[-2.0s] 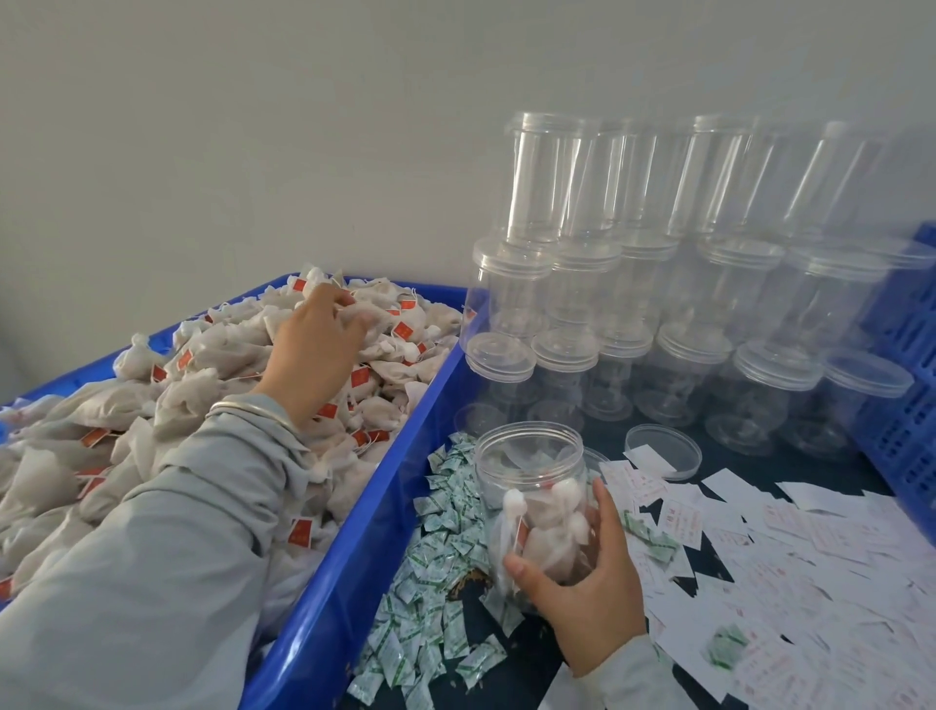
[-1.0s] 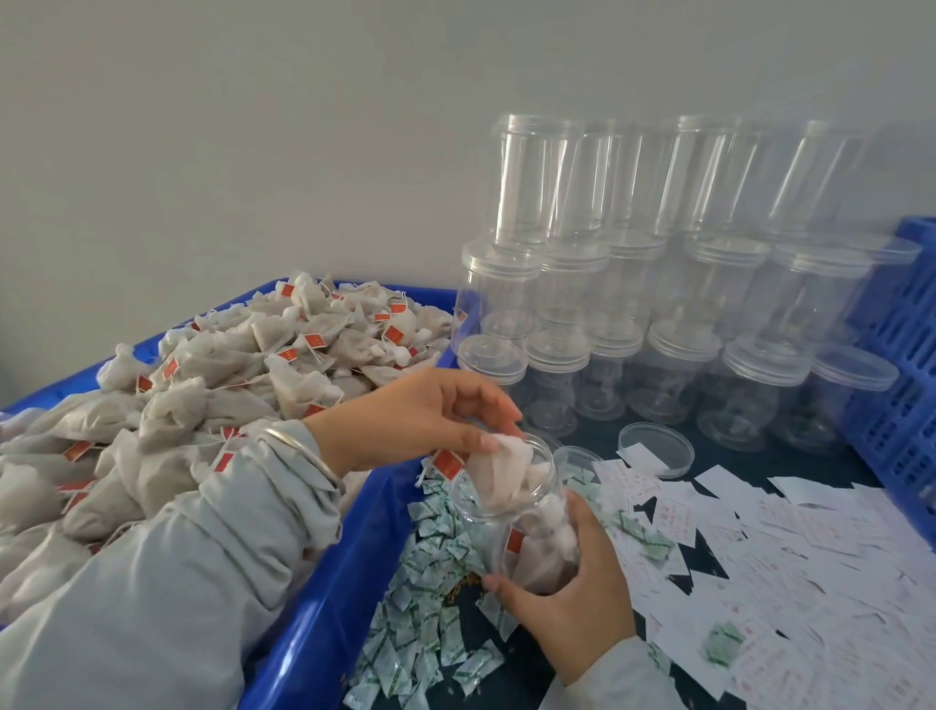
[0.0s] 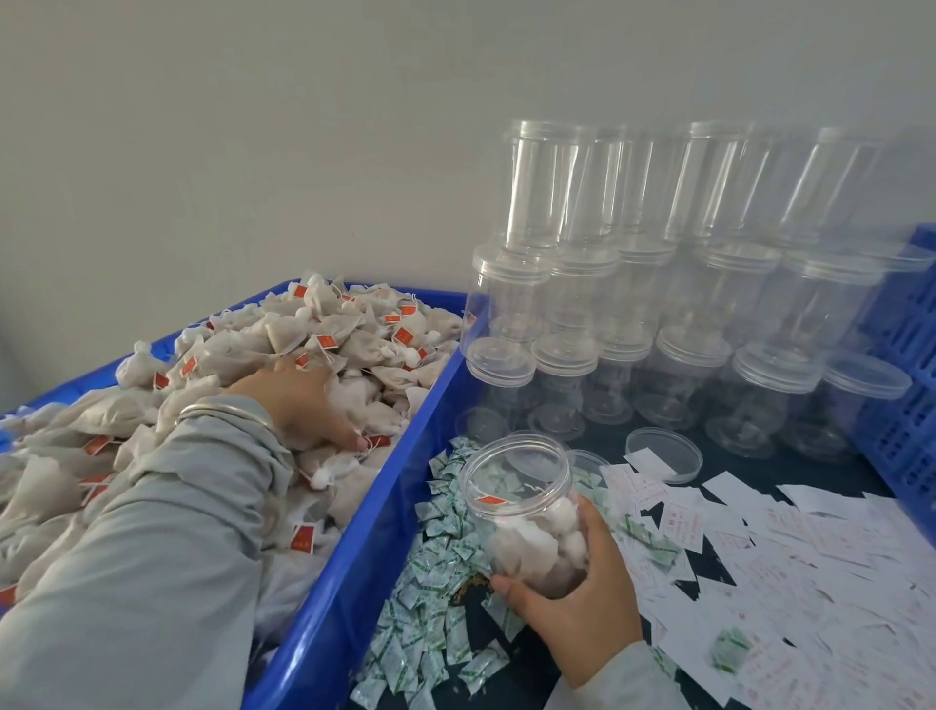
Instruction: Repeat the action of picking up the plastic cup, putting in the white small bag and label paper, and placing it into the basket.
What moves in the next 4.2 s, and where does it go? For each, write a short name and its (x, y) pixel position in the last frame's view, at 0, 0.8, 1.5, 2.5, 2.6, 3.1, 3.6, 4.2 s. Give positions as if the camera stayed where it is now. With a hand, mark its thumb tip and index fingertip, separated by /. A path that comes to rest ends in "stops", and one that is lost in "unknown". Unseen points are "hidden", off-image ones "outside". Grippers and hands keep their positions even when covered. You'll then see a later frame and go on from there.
clear plastic jar: (526, 515) (527, 516) (528, 514) (580, 494) (584, 494) (586, 492) (590, 493) (582, 494)
white tea bag with red tag: hidden (402, 366) (530, 476) (581, 471) (584, 470) (588, 470) (593, 469) (585, 472)
left hand: (359, 440)/(322, 372) (415, 366)/(404, 370) (514, 435)/(523, 413) (460, 504)/(481, 500) (457, 507)/(489, 493) (480, 463)/(509, 450) (471, 515)/(510, 509) (521, 425)/(526, 424)
right hand: (484, 600)/(555, 499) (486, 604)/(549, 489) (487, 594)/(548, 495) (523, 554)/(605, 478) (525, 554)/(608, 478) (530, 547)/(615, 477) (534, 544)/(619, 480) (526, 550)/(610, 476)

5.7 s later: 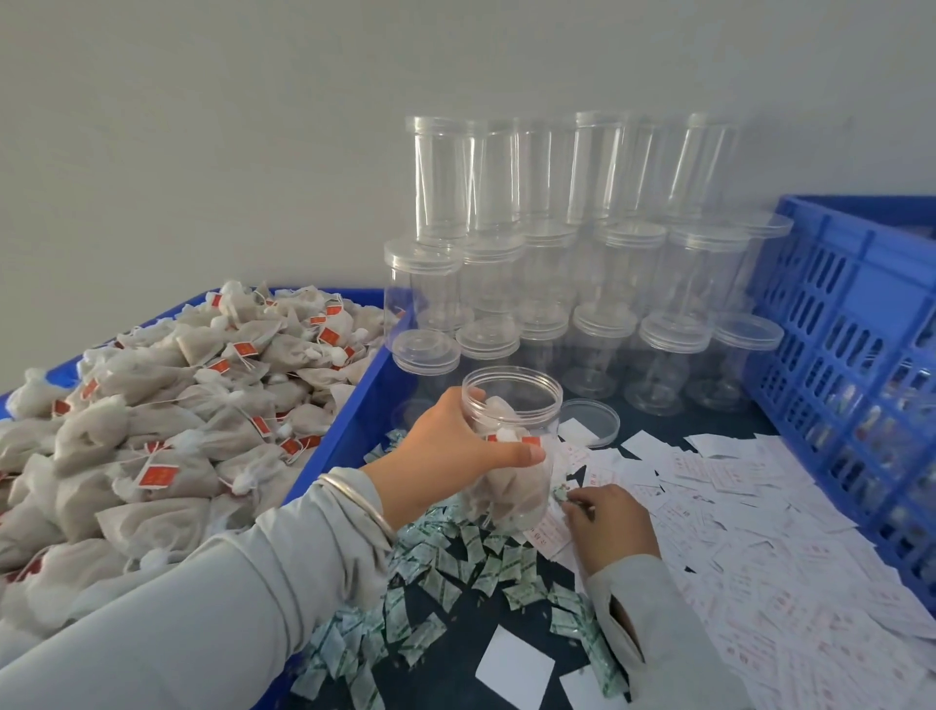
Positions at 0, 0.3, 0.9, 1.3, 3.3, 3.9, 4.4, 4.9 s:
clear plastic jar: (510, 447) (496, 445) (497, 453) (492, 449) outside hidden hidden hidden
white paper label: (550, 533) (541, 525) (543, 520) (576, 473) hidden hidden hidden hidden
left hand: (544, 452)/(490, 392) (527, 453)/(482, 389) (525, 463)/(482, 394) (524, 462)/(480, 394) outside outside outside (879, 229)/(872, 264)
right hand: (566, 495)/(564, 488) (518, 530)/(537, 512) (534, 511)/(541, 504) (594, 463)/(588, 463) outside unknown

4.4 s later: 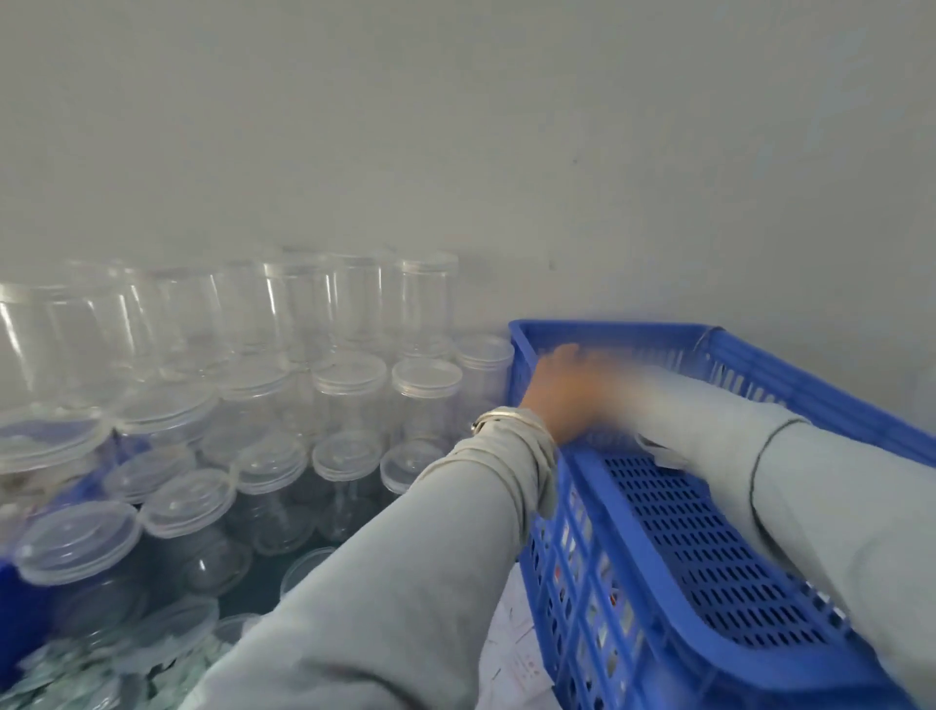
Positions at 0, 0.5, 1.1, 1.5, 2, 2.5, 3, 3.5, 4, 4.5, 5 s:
clear plastic jar: (41, 327) (41, 327) (41, 327) (87, 331) (34, 309) outside outside outside (252, 658) (210, 681) (57, 704)
clear plastic screw lid: (34, 267) (34, 267) (34, 267) (77, 274) outside outside (54, 667) outside (18, 668) (25, 655) outside
left hand: (598, 358)/(584, 357) (331, 428)/(347, 457) outside outside outside outside outside/(15, 642) (9, 680)/(35, 668) outside outside outside/(2, 629)

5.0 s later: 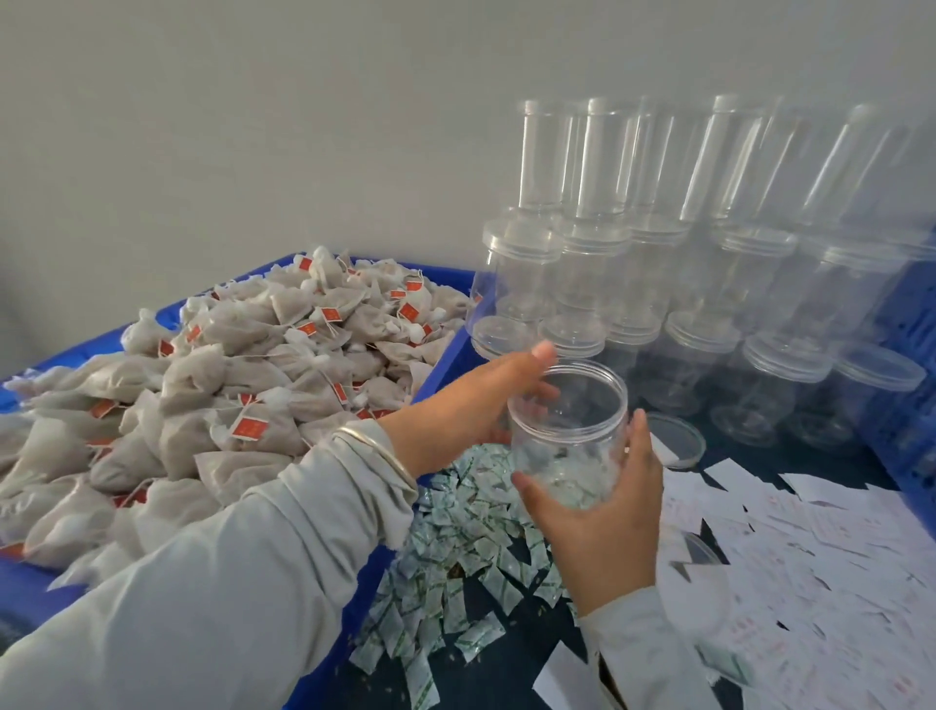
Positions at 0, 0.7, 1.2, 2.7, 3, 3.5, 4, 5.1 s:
clear plastic jar: (570, 439) (560, 472) (526, 482) stops
white tea bag with red tag: hidden hidden hidden hidden hidden hidden (410, 345) (515, 399)
left hand: (566, 350)/(567, 366) (535, 321)/(538, 348) (400, 382)/(403, 401) (487, 314)/(512, 389) (420, 292)/(445, 313) (388, 393)/(394, 385) (388, 319)/(384, 337) (508, 373)/(504, 380)
right hand: (508, 478)/(632, 403) (599, 456)/(509, 460) (578, 465)/(504, 475) (570, 471)/(495, 484) (573, 469)/(491, 489) (573, 472)/(497, 501) (569, 472)/(495, 495) (571, 479)/(509, 486)

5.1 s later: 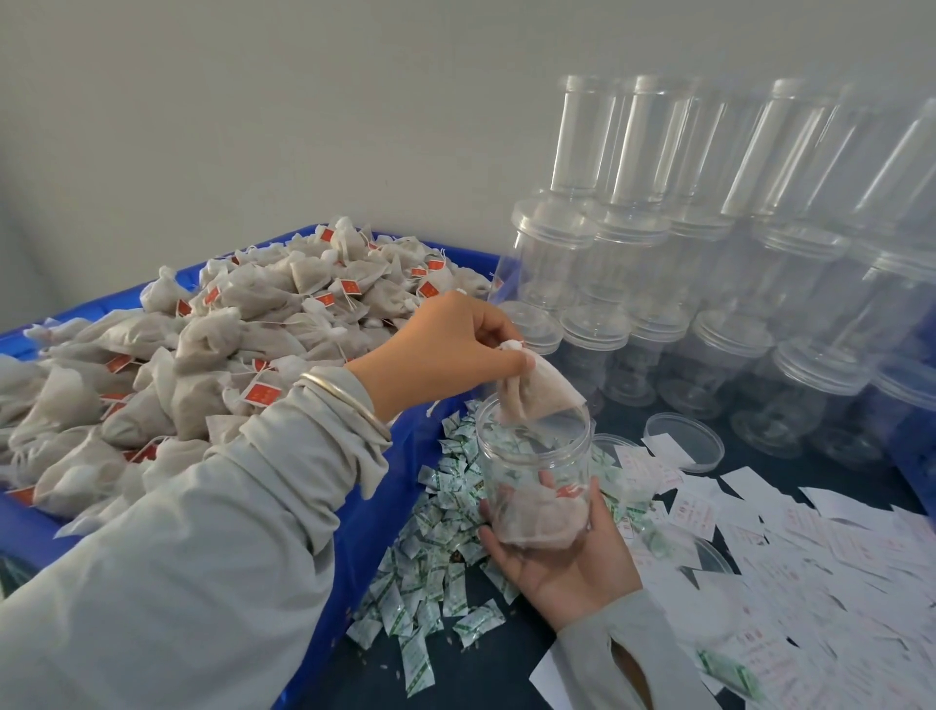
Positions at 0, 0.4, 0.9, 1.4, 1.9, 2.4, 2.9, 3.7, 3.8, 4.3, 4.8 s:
white tea bag with red tag: (535, 386) (533, 454) (539, 494) (537, 494) (540, 492) (538, 492) (538, 492) hidden hidden hidden hidden
white tea bag with red tag: hidden hidden hidden hidden (418, 361) (475, 303) (528, 407) (536, 508) stops
left hand: (530, 359)/(525, 366) (545, 339)/(530, 350) (395, 289)/(412, 298) (397, 375)/(402, 376) (412, 326)/(409, 341) (453, 259)/(471, 276) (536, 370)/(556, 369) (402, 306)/(424, 308) (388, 327)/(411, 320) (423, 375)/(431, 370) (423, 330)/(444, 304)
right hand: (585, 473)/(520, 475) (578, 472)/(512, 475) (577, 474)/(505, 480) stops

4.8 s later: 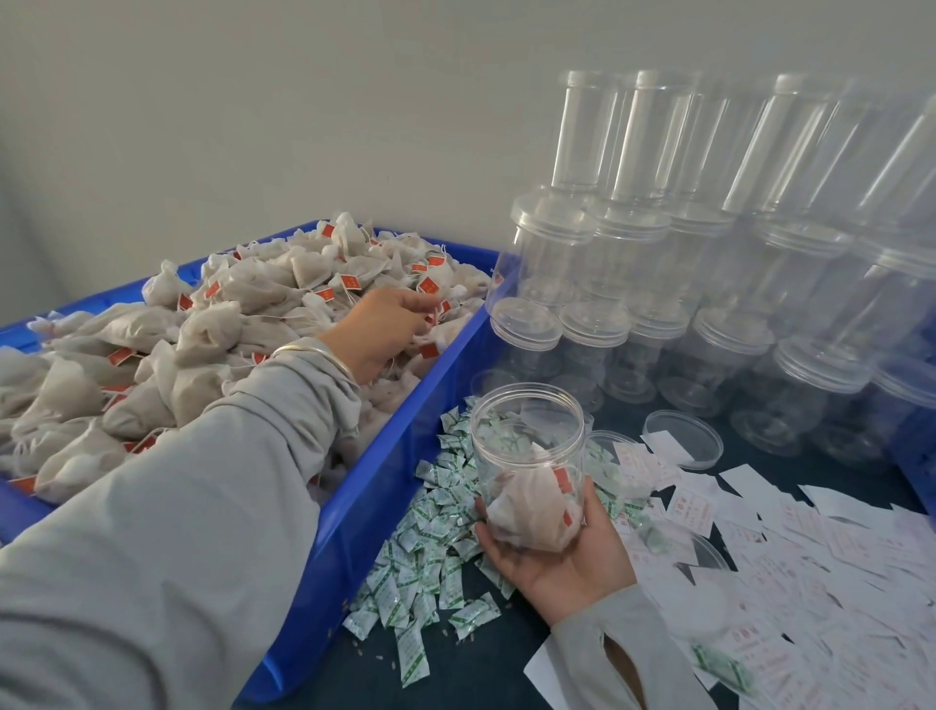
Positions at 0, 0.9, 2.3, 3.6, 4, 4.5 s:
white tea bag with red tag: (433, 337) (499, 379) (521, 442) stops
white tea bag with red tag: hidden hidden hidden (447, 301) (501, 331) (528, 468)
left hand: (422, 325)/(443, 300) (498, 319)/(541, 284) (444, 295)/(467, 270) (435, 277)/(446, 284) (494, 288)/(502, 293) (533, 335)/(532, 341)

